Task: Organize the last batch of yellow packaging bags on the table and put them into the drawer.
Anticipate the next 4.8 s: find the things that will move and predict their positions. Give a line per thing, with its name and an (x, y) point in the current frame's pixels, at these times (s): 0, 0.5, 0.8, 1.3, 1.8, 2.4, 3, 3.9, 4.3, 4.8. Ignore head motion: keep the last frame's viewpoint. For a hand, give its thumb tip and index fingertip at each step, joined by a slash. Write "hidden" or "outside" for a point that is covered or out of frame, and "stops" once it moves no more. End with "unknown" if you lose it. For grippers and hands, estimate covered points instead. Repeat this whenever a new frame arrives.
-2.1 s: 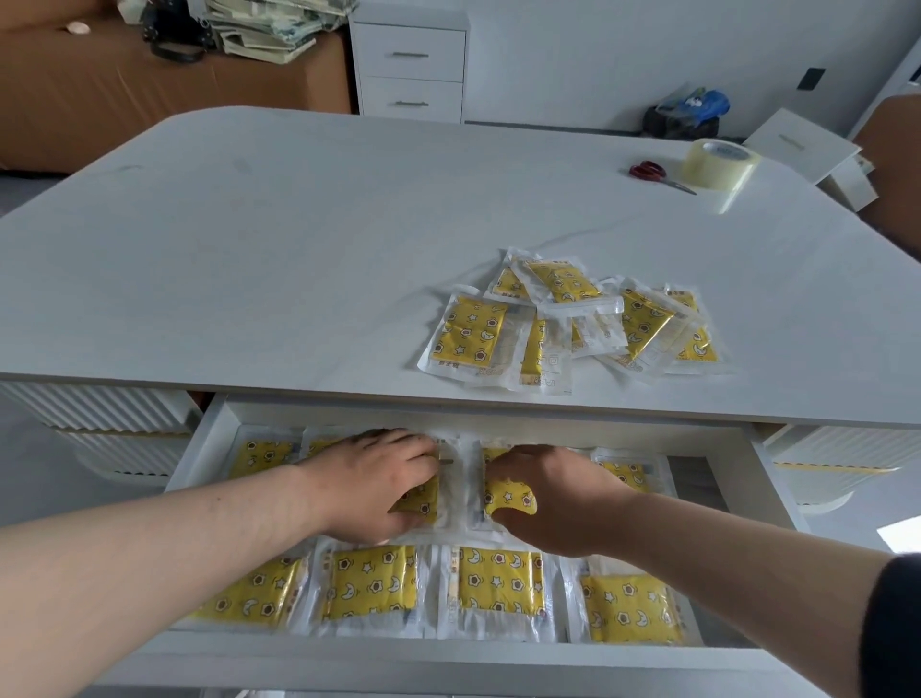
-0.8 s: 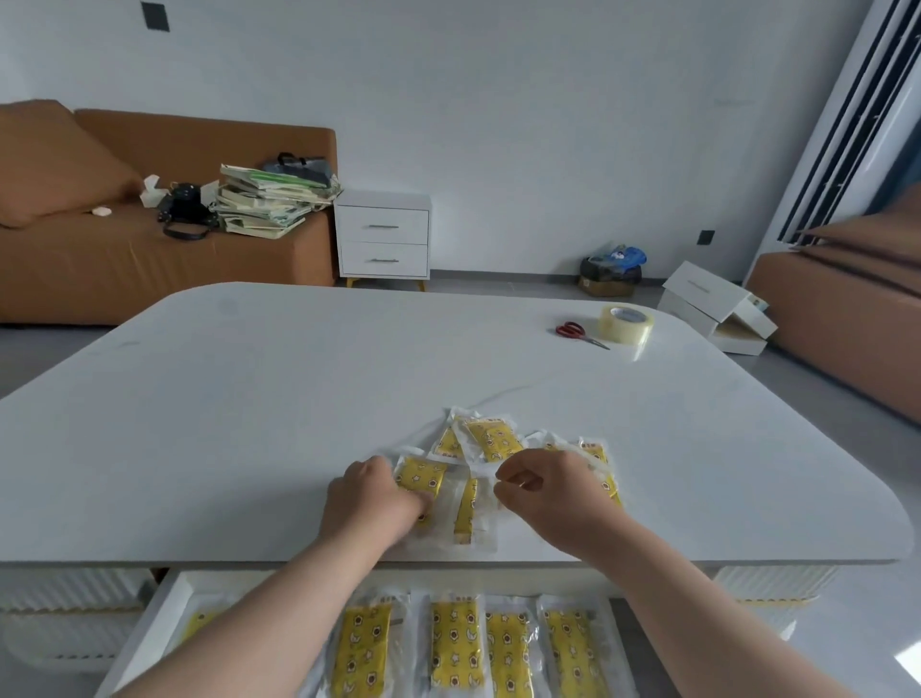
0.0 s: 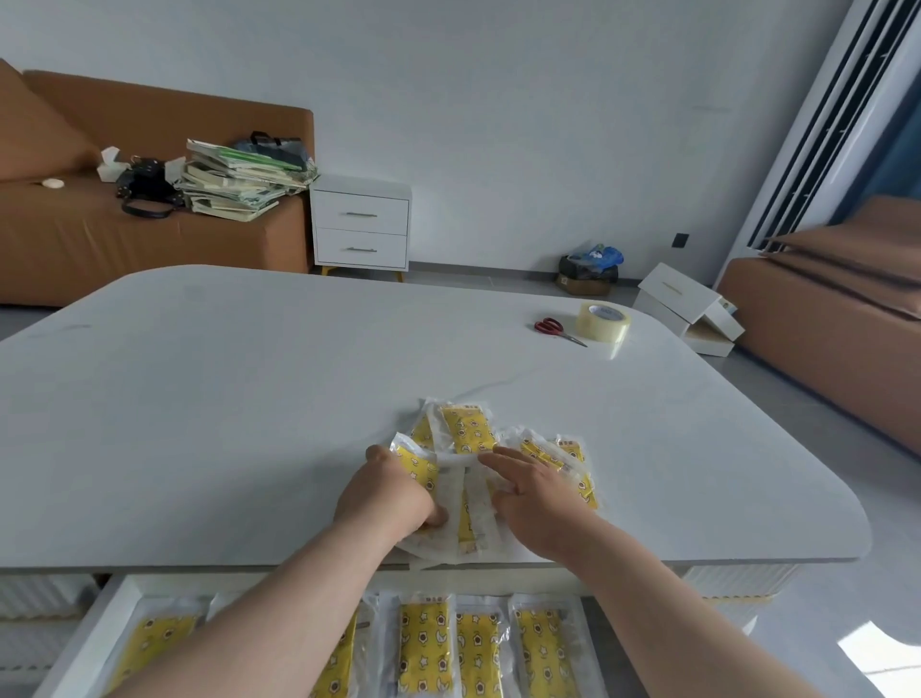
bunch of yellow packaging bags: (423, 482) (419, 486) (410, 484) (341, 491) (323, 495) (322, 467) (307, 438) (289, 432) (302, 446) (338, 592)
bunch of yellow packaging bags: (468, 427) (468, 427) (468, 427) (468, 427) (490, 444) (500, 418) (430, 424) (399, 396) (447, 391) (531, 546)
left hand: (442, 512)/(388, 470) (431, 501)/(415, 484) (424, 501)/(407, 484) (356, 509)/(353, 498) (337, 509)/(335, 499) (325, 473)/(323, 458) (298, 439)/(299, 433) (278, 434)/(281, 423) (295, 451)/(288, 427) (327, 624)/(345, 573)
right hand: (502, 489)/(474, 448) (484, 504)/(473, 457) (494, 493)/(474, 460) (505, 488)/(483, 462) (507, 433)/(524, 451) (490, 423)/(519, 417) (404, 404)/(434, 415) (383, 392)/(399, 372) (439, 387)/(436, 388) (533, 560)/(552, 548)

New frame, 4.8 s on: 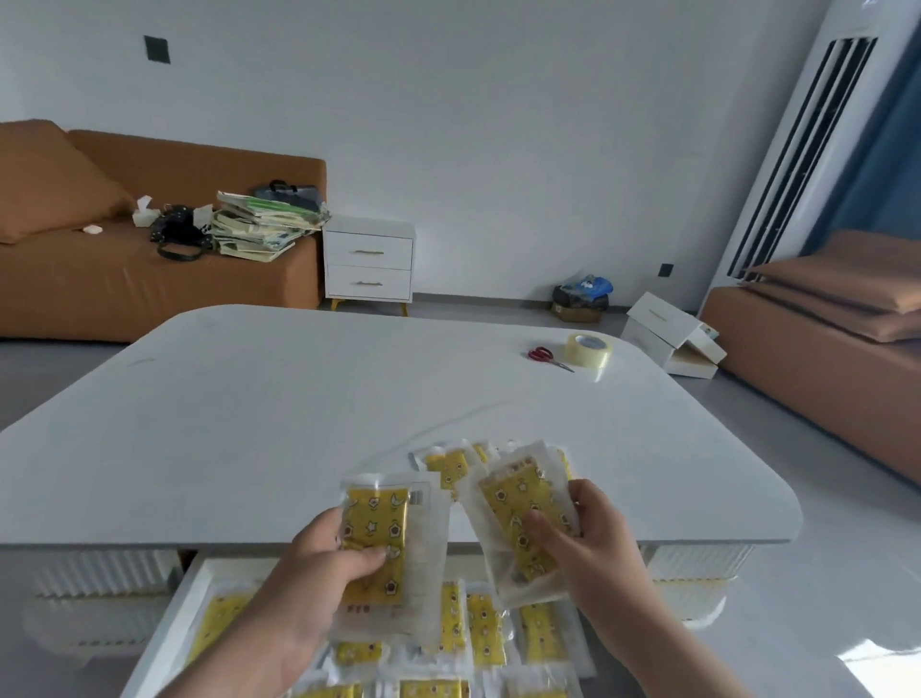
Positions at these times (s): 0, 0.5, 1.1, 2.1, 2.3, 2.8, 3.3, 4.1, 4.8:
bunch of yellow packaging bags: (384, 554) (382, 599) (389, 646) (384, 626) (342, 620) (242, 677) outside outside outside
bunch of yellow packaging bags: (522, 518) (518, 556) (556, 600) (519, 603) (477, 612) (402, 656) outside outside outside
left hand: (387, 561)/(397, 529) (391, 592)/(387, 563) (388, 643)/(374, 609) (366, 620)/(374, 616) (325, 612)/(331, 609) (231, 657)/(249, 664) (212, 680)/(235, 692) (208, 683)/(244, 680) outside/(245, 679)
right hand: (523, 520)/(536, 512) (521, 552)/(518, 544) (563, 589)/(559, 585) (529, 599)/(513, 582) (487, 601)/(470, 579) (412, 644)/(398, 627) (346, 682)/(327, 680) (336, 684)/(309, 676) (322, 674)/(316, 670)

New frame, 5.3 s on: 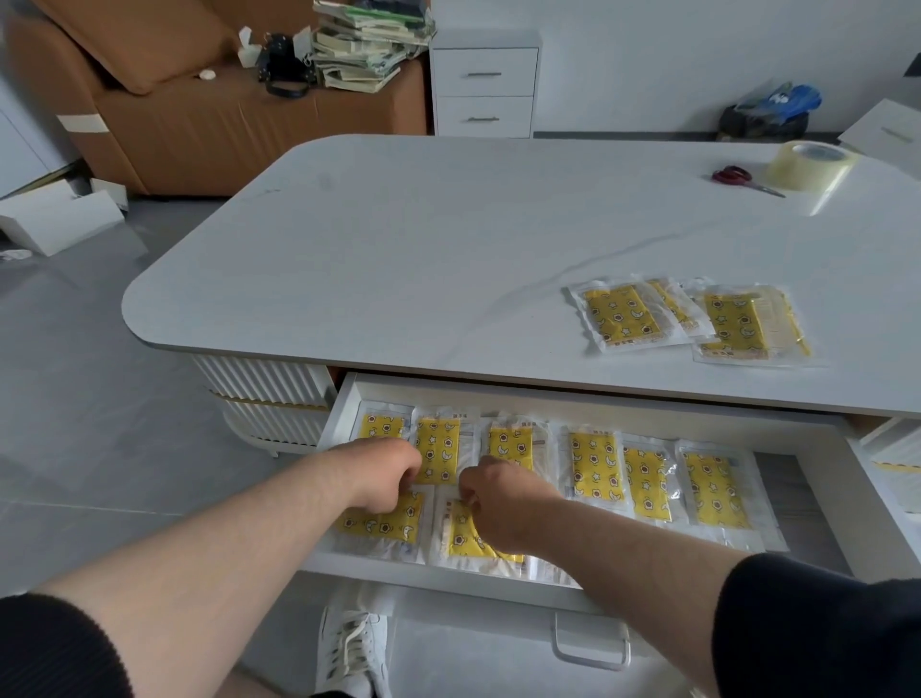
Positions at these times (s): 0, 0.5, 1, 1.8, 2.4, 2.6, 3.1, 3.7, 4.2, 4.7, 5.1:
bunch of yellow packaging bags: (623, 315) (623, 315) (623, 315) (623, 315) (623, 315) (629, 309) (655, 313) (654, 303) (676, 305) (635, 289) (582, 292)
bunch of yellow packaging bags: (735, 324) (735, 324) (735, 324) (735, 324) (735, 324) (735, 324) (731, 322) (733, 322) (740, 322) (752, 330) (759, 331)
left hand: (380, 490)/(407, 493) (381, 530)/(395, 515) (381, 527)/(398, 513) (512, 422)/(508, 426) (617, 301)/(556, 321) (663, 292)/(578, 303) (700, 315)/(606, 293) (672, 305)/(648, 285) (704, 304)/(686, 292) (644, 278)/(648, 277) (593, 284)/(589, 285)
right hand: (482, 496)/(465, 497) (472, 528)/(464, 507) (474, 527)/(459, 505) (701, 383)/(696, 379) (769, 322)/(762, 317) (778, 317)/(772, 308) (772, 324)/(785, 301) (771, 331)/(766, 302) (762, 335)/(757, 308) (807, 328)/(793, 307) (773, 327)/(786, 321)

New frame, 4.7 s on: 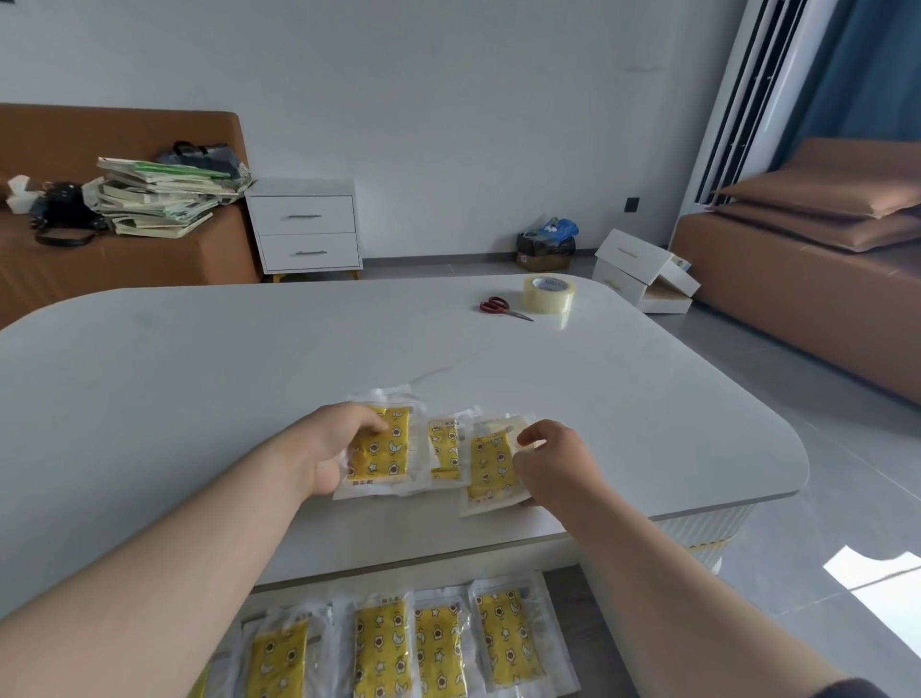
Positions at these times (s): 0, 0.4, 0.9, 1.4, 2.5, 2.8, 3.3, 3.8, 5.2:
bunch of yellow packaging bags: (381, 445) (320, 461) (287, 463) (261, 459) (248, 471) (247, 526) outside outside outside
bunch of yellow packaging bags: (494, 465) (497, 465) (426, 448) (407, 451) (404, 428) (449, 458) (509, 665) outside outside
left hand: (387, 433)/(396, 429) (332, 452)/(332, 450) (304, 448)/(297, 446) (280, 445)/(276, 441) (268, 457)/(268, 458) (274, 496)/(269, 497) (316, 693)/(309, 668) outside/(377, 671) outside
right hand: (527, 459)/(518, 439) (503, 462)/(513, 454) (430, 445)/(448, 450) (414, 454)/(440, 459) (418, 438)/(420, 428) (466, 463)/(461, 446) (524, 656)/(499, 630) outside outside/(473, 670)

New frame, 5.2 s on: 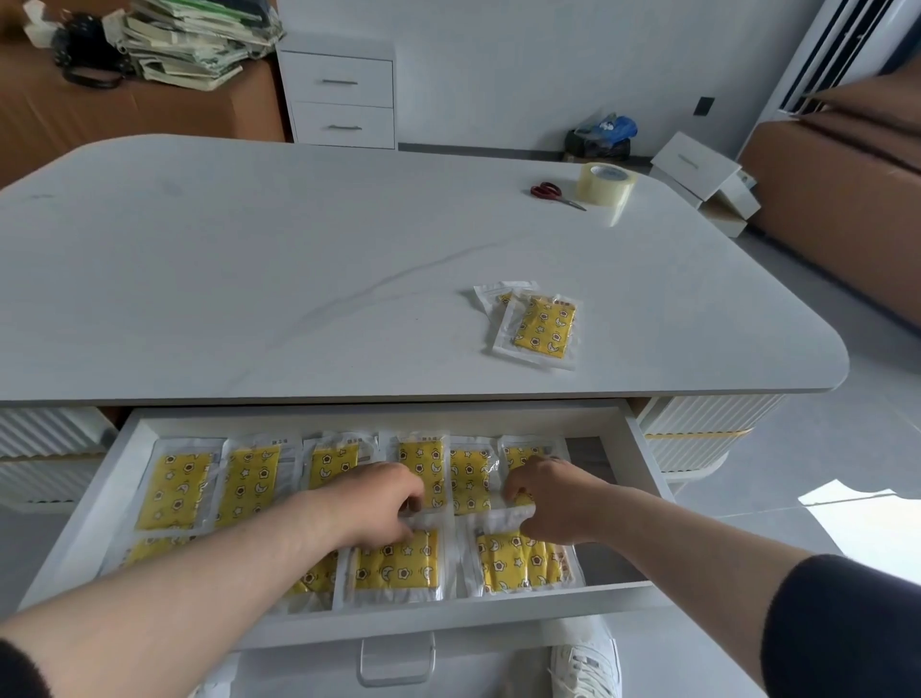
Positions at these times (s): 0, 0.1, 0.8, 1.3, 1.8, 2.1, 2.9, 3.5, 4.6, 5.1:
yellow packaging bag: (505, 296) (505, 296) (505, 296) (505, 296) (505, 296) (505, 296) (521, 299) (516, 286) (463, 487) (473, 479)
yellow packaging bag: (544, 327) (544, 327) (544, 327) (544, 327) (544, 327) (544, 327) (540, 329) (554, 338) (576, 484) (545, 473)
left hand: (418, 533)/(425, 512) (417, 531)/(420, 518) (410, 572)/(414, 548) (412, 561)/(414, 548) (378, 405)/(375, 410) (353, 385)/(347, 402) (509, 290)/(493, 270) (508, 285)/(507, 278) (456, 478)/(447, 468) (452, 466)/(452, 456)
right hand: (524, 520)/(500, 497) (517, 524)/(497, 500) (513, 562)/(504, 546) (513, 554)/(496, 541) (470, 469)/(458, 454) (524, 372)/(518, 374) (543, 304)/(586, 315) (559, 336)/(586, 325) (590, 472)/(585, 470) (565, 471)/(565, 473)

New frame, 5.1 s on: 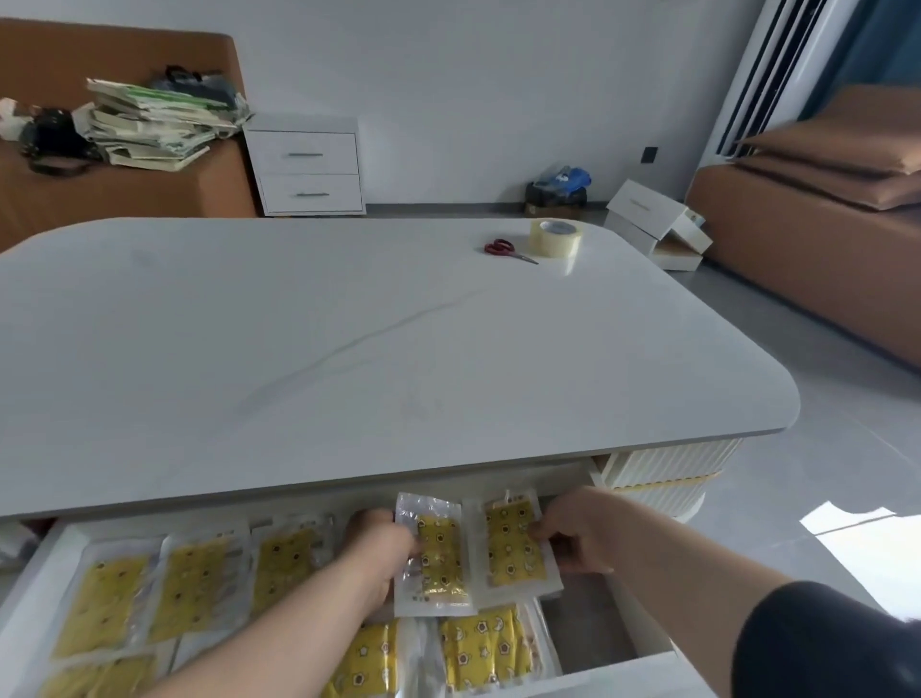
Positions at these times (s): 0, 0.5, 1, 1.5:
left hand: (414, 543)/(414, 531) (412, 540)/(408, 533) (429, 521)/(402, 500) (439, 551)/(437, 544)
right hand: (532, 539)/(532, 540) (531, 538)/(533, 534) (521, 525)/(529, 515) (488, 545)/(478, 511)

